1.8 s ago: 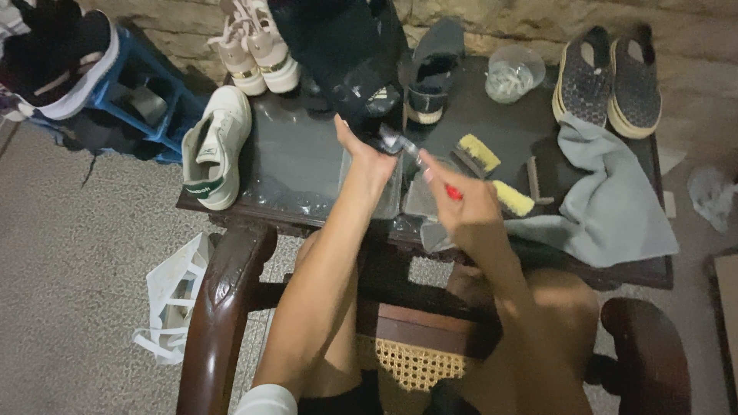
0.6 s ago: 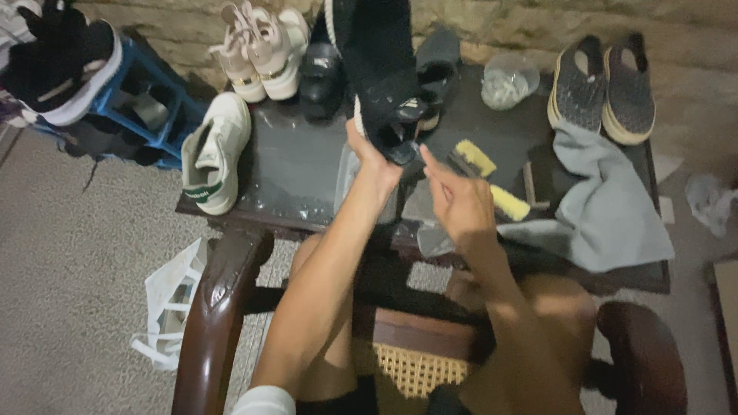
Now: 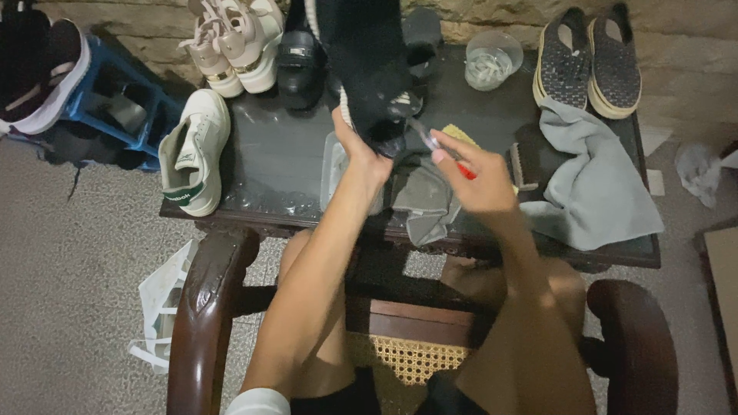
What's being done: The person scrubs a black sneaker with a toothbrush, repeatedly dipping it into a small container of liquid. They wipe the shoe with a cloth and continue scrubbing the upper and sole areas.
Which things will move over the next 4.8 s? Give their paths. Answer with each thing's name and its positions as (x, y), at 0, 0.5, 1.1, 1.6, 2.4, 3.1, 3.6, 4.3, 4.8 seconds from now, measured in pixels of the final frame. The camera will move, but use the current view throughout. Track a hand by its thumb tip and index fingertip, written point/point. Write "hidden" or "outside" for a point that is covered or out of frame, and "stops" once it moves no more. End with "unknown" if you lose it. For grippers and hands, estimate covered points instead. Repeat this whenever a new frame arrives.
black knit sneaker with cream sole: (367, 67) (435, 89) (421, 126) (427, 122) (325, 91) (325, 94) (345, 97) (349, 88) (382, 88)
toothbrush with red handle: (438, 148) (508, 106) (497, 115) (503, 111) (423, 170) (393, 187) (419, 191) (462, 153) (411, 185)
left hand: (353, 98)/(381, 98) (400, 115)/(431, 123) (403, 130)/(406, 121) (452, 138)/(424, 96) (296, 67)/(316, 62) (301, 83)/(308, 68) (333, 83)/(330, 70) (343, 74)/(335, 63) (378, 78)/(361, 89)
right hand: (438, 154)/(432, 143) (449, 145)/(477, 133) (493, 145)/(501, 165) (498, 143)/(505, 162) (425, 180)/(421, 170) (400, 195)/(394, 184) (438, 193)/(425, 191) (481, 161)/(470, 158) (422, 187)/(414, 182)

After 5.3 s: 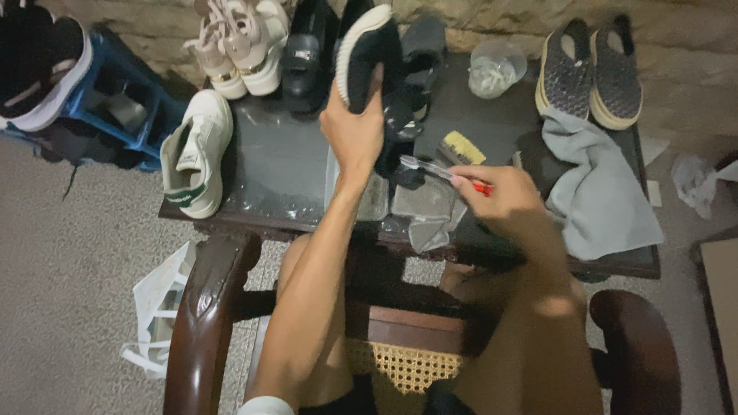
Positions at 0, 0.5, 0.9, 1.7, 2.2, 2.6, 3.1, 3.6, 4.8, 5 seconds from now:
black knit sneaker with cream sole: (381, 83) (388, 101) (463, 87) (408, 80) (424, 84) (433, 82) (435, 85) (433, 82) (421, 75) (422, 75)
toothbrush with red handle: (445, 175) (462, 138) (507, 111) (506, 115) (447, 174) (472, 154) (456, 176) (460, 176) stops
left hand: (378, 70)/(364, 72) (346, 87)/(367, 85) (427, 93)/(435, 80) (371, 70)/(398, 64) (391, 73)/(396, 111) (401, 78)/(416, 109) (404, 81)/(426, 98) (399, 78)/(413, 112) (393, 73)/(415, 85) (392, 70)/(415, 96)
right hand: (457, 179)/(453, 173) (455, 148)/(446, 147) (472, 141)/(480, 152) (522, 134)/(520, 132) (450, 174)/(446, 169) (463, 165)/(459, 169) (463, 172)/(460, 174) (474, 174)/(469, 171) (469, 178)/(471, 185) (470, 182)/(471, 186)

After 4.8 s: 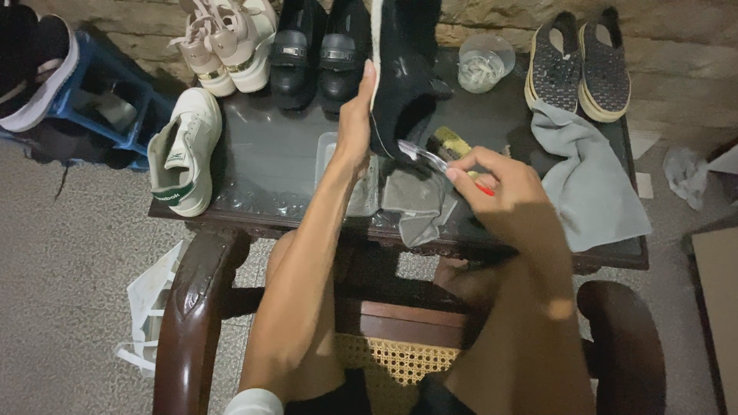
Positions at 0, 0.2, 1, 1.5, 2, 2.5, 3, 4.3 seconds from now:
black knit sneaker with cream sole: (404, 71) (404, 71) (337, 58) (346, 63) (355, 64) (381, 64) (376, 67) (375, 69)
toothbrush with red handle: (445, 168) (445, 167) (366, 175) (382, 190) (430, 187) (431, 173) (429, 171) (415, 169)
left hand: (374, 69)/(399, 82) (373, 67)/(399, 93) (294, 61)/(326, 44) (309, 62)/(336, 50) (316, 63)/(337, 52) (335, 71)/(369, 81) (336, 67)/(362, 86) (334, 70)/(357, 61)
right hand: (453, 173)/(455, 181) (453, 177)/(455, 181) (378, 186)/(371, 175) (396, 199)/(384, 190) (449, 191)/(430, 186) (452, 183)/(434, 178) (444, 182)/(428, 167) (426, 182)/(419, 165)

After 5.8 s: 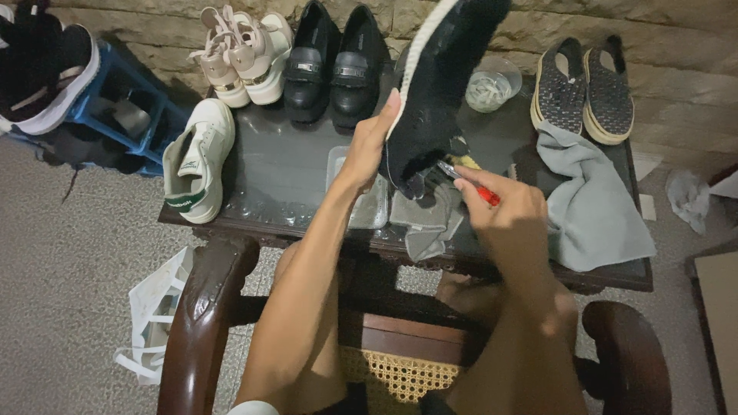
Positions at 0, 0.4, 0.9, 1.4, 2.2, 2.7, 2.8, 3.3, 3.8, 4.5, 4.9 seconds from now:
black knit sneaker with cream sole: (432, 95) (434, 94) (418, 91) (403, 81) (420, 89) (388, 82) (393, 84) (388, 80) (407, 88) (389, 84) (370, 81)
toothbrush with red handle: (464, 180) (473, 170) (456, 182) (466, 166) (443, 200) (429, 191) (420, 189) (429, 181) (437, 170) (442, 185) (440, 189)
left hand: (395, 95)/(409, 131) (404, 103)/(413, 136) (387, 89)/(415, 101) (377, 81)/(402, 98) (385, 97)/(400, 126) (364, 85)/(391, 112) (367, 89)/(391, 114) (362, 89)/(390, 114) (371, 89)/(396, 109) (358, 89)/(387, 97) (346, 89)/(382, 85)
right hand: (455, 184)/(458, 168) (468, 178)/(469, 164) (468, 187)/(461, 179) (471, 181)/(466, 168) (451, 213)/(452, 205) (437, 208)/(438, 205) (428, 204)/(427, 198) (441, 211)/(439, 202) (444, 190)/(443, 182) (450, 205)/(449, 187) (448, 209)/(444, 189)

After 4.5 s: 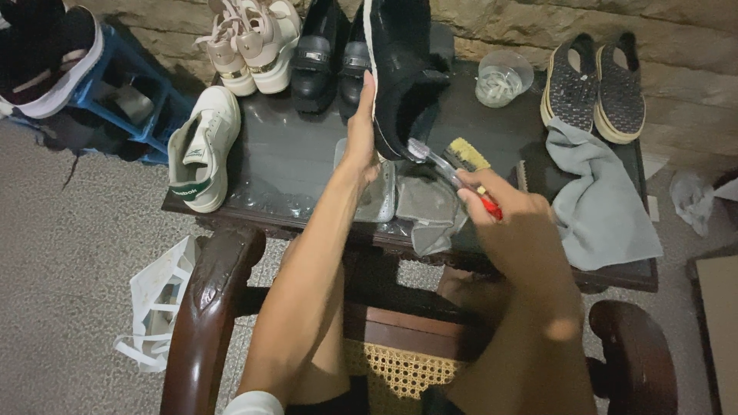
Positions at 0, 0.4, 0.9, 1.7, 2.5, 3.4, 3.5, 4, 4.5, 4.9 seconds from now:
black knit sneaker with cream sole: (401, 75) (382, 71) (382, 70) (439, 91) (442, 92) (450, 91) (456, 93) (361, 73) (422, 82) (420, 116)
toothbrush with red handle: (454, 179) (452, 183) (445, 177) (455, 160) (455, 173) (451, 188) (459, 149) (502, 126) (538, 127) (562, 124)
left hand: (371, 79)/(398, 88) (358, 78)/(394, 76) (356, 77)/(402, 80) (399, 103)/(436, 124) (413, 115)/(436, 147) (411, 116)/(437, 145) (416, 119)/(441, 148) (379, 75)/(404, 77) (399, 106)/(400, 84) (391, 101)/(417, 103)
right hand: (462, 200)/(461, 182) (460, 203)/(456, 183) (455, 194)/(449, 176) (460, 174)/(452, 160) (469, 183)/(457, 171) (460, 193)/(453, 178) (466, 170)/(458, 152) (512, 155)/(493, 161) (483, 157)/(496, 156) (476, 166)/(523, 156)

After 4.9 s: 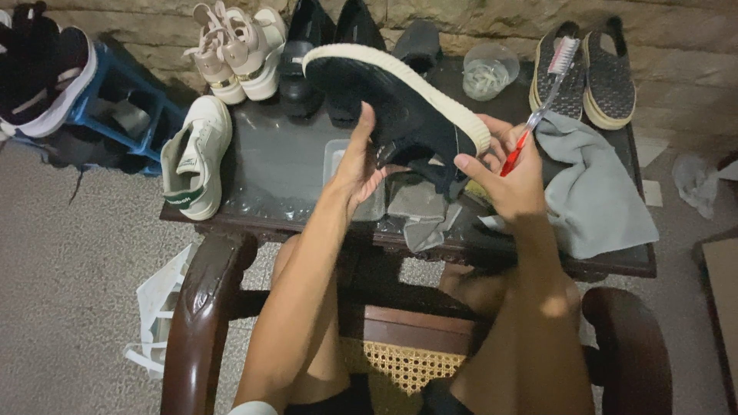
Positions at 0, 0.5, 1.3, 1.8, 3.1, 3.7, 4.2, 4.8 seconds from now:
black knit sneaker with cream sole: (398, 113) (362, 110) (313, 96) (314, 101) (326, 111) (357, 114) (353, 111) (346, 102)
toothbrush with red handle: (537, 113) (520, 112) (388, 193) (404, 188) (420, 141) (419, 144) (429, 143) (436, 149)
left hand: (367, 100)/(397, 100) (368, 95)/(363, 97) (300, 91)/(326, 78) (315, 92)/(333, 80) (345, 93)/(344, 95) (378, 95)/(362, 96) (380, 102)/(357, 98) (360, 95)/(332, 94)
right hand: (456, 160)/(503, 147) (496, 130)/(473, 155) (385, 192)/(392, 193) (412, 191)/(413, 189) (427, 163)/(424, 159) (428, 159)/(426, 153) (441, 161)/(439, 155) (441, 166)/(440, 168)

